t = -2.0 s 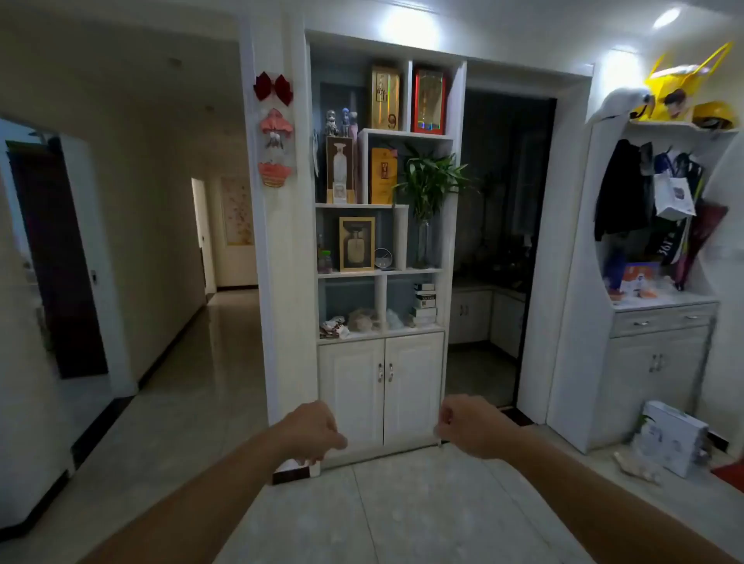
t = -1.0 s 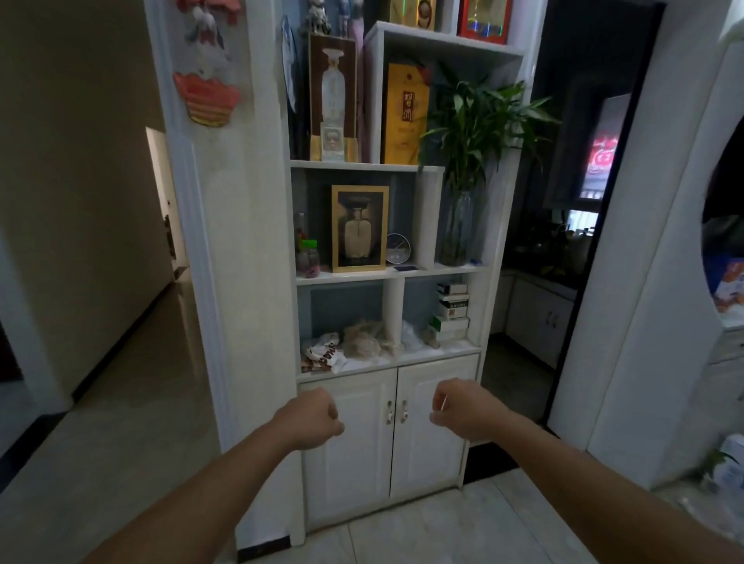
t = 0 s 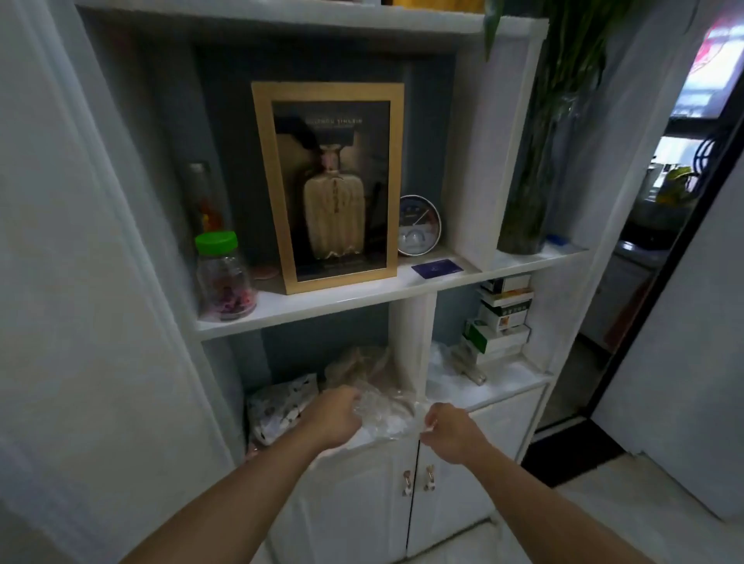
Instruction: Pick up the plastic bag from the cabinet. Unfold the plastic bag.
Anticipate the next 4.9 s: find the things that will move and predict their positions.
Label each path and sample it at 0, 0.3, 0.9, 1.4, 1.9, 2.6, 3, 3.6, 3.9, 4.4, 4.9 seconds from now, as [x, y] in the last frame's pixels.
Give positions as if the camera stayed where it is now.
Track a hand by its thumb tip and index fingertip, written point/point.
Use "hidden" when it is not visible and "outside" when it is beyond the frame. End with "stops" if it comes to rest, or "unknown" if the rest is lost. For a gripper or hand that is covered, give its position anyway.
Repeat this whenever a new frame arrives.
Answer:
clear plastic bag: [372, 395] [377, 394] [380, 406] [421, 438] outside outside outside outside outside hidden hidden
left hand: [360, 414]/[364, 406] [366, 384]/[370, 371] [351, 364]/[352, 371] [387, 400]/[377, 388] [545, 530]/[555, 494] outside outside outside outside unknown
right hand: [421, 434]/[426, 424] [420, 401]/[430, 391] [420, 388]/[427, 396] [468, 411]/[471, 423] outside unknown

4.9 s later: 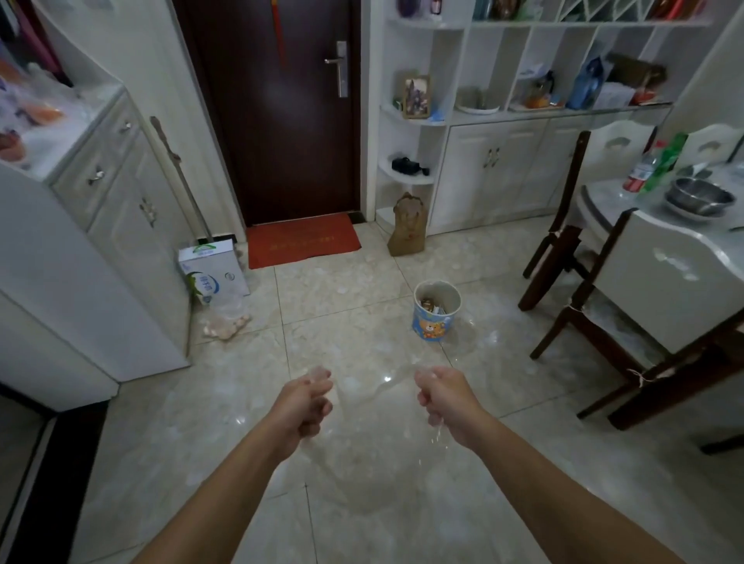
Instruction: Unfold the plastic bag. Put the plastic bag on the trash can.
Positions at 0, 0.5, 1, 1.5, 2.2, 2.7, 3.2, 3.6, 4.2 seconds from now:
clear plastic bag: [372, 440] [394, 387] [408, 375] [373, 366] [340, 389] [377, 397] [375, 412] [366, 421] [362, 435]
left hand: [326, 380]/[334, 375] [351, 358]/[355, 350] [365, 374]/[366, 374] [338, 348]/[351, 357] [313, 359]/[307, 375] [339, 378]/[337, 390] [340, 394]/[339, 404] [335, 399]/[334, 410] [334, 419]/[322, 412]
right hand: [416, 377]/[415, 382] [442, 341]/[441, 339] [437, 348]/[438, 337] [394, 334]/[395, 326] [332, 411]/[343, 388] [386, 415]/[389, 386] [373, 431]/[366, 415] [366, 455]/[347, 423] [361, 465]/[348, 443]

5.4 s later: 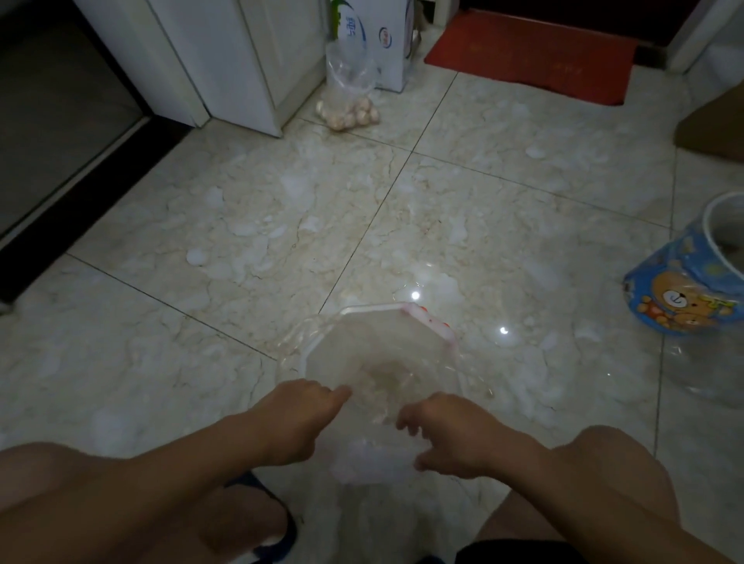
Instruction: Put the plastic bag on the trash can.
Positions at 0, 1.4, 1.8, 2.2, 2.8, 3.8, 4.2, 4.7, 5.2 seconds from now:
clear plastic bag: [378, 390] [380, 409] [382, 397] [380, 389] [376, 385] stops
left hand: [310, 418]/[347, 381] [292, 366]/[300, 370] [315, 340]/[310, 335] [319, 313]/[328, 303] [342, 309]/[343, 314] [343, 296]/[351, 304] [344, 314]/[351, 318] [302, 349]/[320, 340] [314, 351]/[318, 360]
right hand: [413, 461]/[394, 419] [470, 395]/[476, 412] [453, 363]/[469, 372] [442, 330]/[446, 318] [446, 312]/[446, 327] [434, 301]/[436, 315] [435, 327]/[427, 325] [458, 359]/[443, 350] [448, 357]/[438, 357]

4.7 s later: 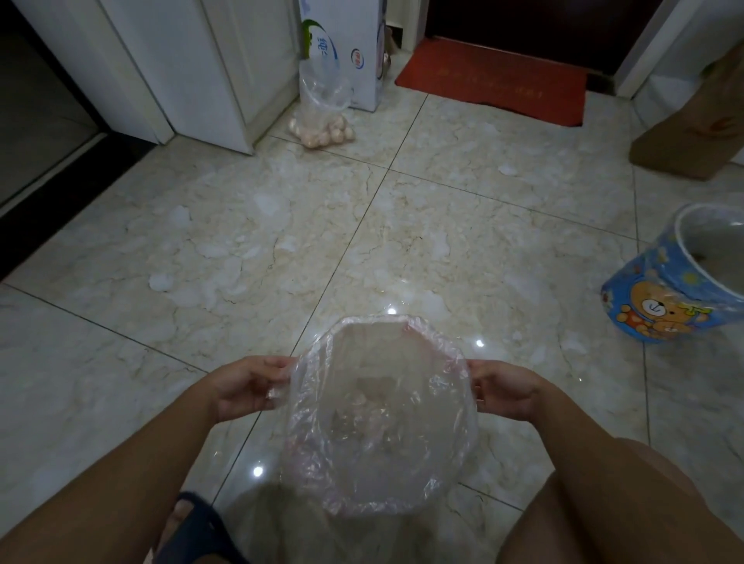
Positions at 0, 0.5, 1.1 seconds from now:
left hand: [288, 383]/[306, 370] [300, 383]/[305, 393] [333, 332]/[316, 295]
right hand: [458, 383]/[440, 374] [446, 381]/[436, 381] [484, 336]/[477, 336]

